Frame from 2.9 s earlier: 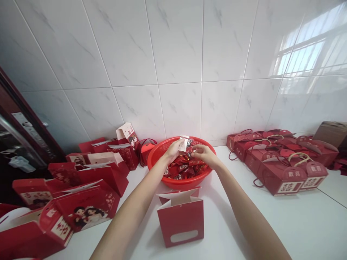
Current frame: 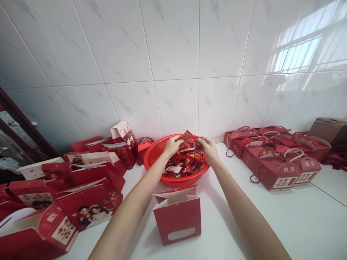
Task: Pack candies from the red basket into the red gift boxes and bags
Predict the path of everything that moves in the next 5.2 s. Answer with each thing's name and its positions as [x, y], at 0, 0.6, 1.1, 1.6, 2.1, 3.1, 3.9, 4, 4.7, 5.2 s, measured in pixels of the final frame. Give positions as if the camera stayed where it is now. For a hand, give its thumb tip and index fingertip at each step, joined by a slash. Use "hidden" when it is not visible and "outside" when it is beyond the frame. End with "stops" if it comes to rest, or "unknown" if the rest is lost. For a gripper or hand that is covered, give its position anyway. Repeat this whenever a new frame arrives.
left hand: [183, 140]/[184, 140] [188, 145]/[193, 137] [187, 167]/[189, 162] [190, 173]/[187, 173] [191, 163]/[189, 161] [189, 147]/[194, 147] [187, 169]/[194, 161] [187, 169]/[193, 160] [191, 165]/[187, 164] [193, 162]/[187, 161]

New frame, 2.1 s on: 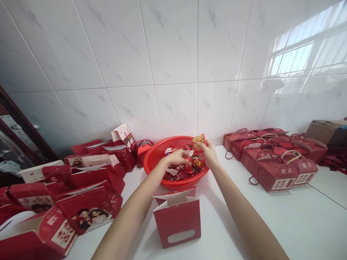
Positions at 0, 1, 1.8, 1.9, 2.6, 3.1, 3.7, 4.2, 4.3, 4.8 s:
left hand: [190, 165]/[189, 163] [188, 150]/[194, 149] [187, 172]/[193, 163] [186, 172]/[193, 162] [190, 167]/[187, 167] [192, 165]/[186, 164] [192, 156]/[186, 157] [189, 141]/[186, 141] [190, 142]/[188, 141] [193, 145]/[188, 145]
right hand: [198, 142]/[198, 141] [196, 140]/[198, 139] [196, 141]/[198, 140] [196, 141]/[198, 141] [196, 141]/[198, 141] [195, 142]/[198, 141] [194, 142]/[196, 141] [192, 143]/[195, 142] [192, 144]/[194, 143] [190, 145]/[191, 146]

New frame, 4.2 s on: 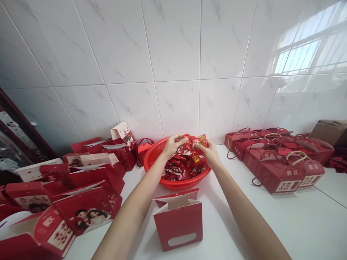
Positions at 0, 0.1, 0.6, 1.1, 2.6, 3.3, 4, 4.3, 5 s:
left hand: [190, 140]/[187, 140] [191, 141]/[189, 140] [194, 144]/[189, 144] [189, 143]/[184, 153] [190, 172]/[190, 172] [190, 171]/[193, 166] [190, 161]/[187, 163] [187, 145]/[182, 151] [177, 142]/[170, 150]

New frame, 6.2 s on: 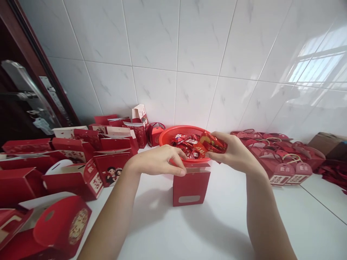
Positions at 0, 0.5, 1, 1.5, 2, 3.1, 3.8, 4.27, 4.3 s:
bunch of red and gold wrapped candies: [210, 145] [206, 148] [204, 148] [198, 145] [196, 147] [197, 159] [191, 184] [187, 201] [187, 201]
left hand: [187, 174]/[185, 179] [191, 171]/[197, 161] [188, 172]/[196, 158] [184, 169]/[194, 159] [185, 169]/[195, 160] [191, 159]/[195, 160] [188, 163]/[196, 162] [188, 163]/[198, 157] [188, 163]/[198, 157]
right hand: [207, 152]/[212, 150] [207, 156]/[203, 151] [205, 157]/[203, 153] [191, 155]/[193, 145] [198, 150]/[197, 146] [195, 161]/[197, 161] [193, 179]/[192, 182] [186, 186]/[182, 184] [187, 186]/[183, 185]

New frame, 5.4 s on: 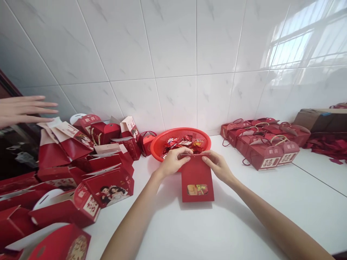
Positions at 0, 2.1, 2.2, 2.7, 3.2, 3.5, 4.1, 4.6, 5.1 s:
red gift bag with oval window: [197, 178] hidden [289, 172] stops
bunch of red and gold wrapped candies: [197, 189] hidden [280, 181] stops
small red gift box with rounded flaps and gold emblem: [57, 246] [57, 246] [57, 246] [115, 226] [186, 196] [185, 191] [185, 191] [185, 188] [185, 193]
left hand: [191, 158]/[194, 155] [73, 216]/[80, 204] [44, 230]/[51, 217] [102, 223]/[108, 195] [176, 177]/[180, 161] [165, 180]/[177, 181] [176, 196]/[177, 193] [178, 214]/[176, 210] [180, 165]/[185, 157]

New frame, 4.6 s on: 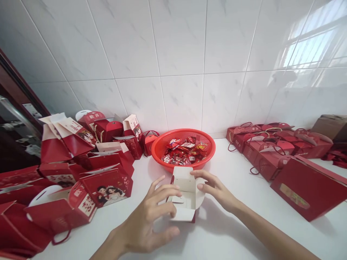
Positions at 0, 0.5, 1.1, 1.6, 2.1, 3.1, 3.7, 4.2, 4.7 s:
left hand: [174, 226]/[173, 221] [181, 169]/[187, 160] [183, 168]/[186, 161] [183, 167]/[186, 163] [188, 153]/[187, 147] [189, 145]/[187, 141] [192, 144]/[186, 142] [184, 142]/[178, 146] [174, 151]/[174, 149]
right hand: [198, 185]/[191, 176] [201, 174]/[200, 182] [197, 183]/[197, 186] [198, 185]/[198, 187] [199, 186]/[198, 187] stops

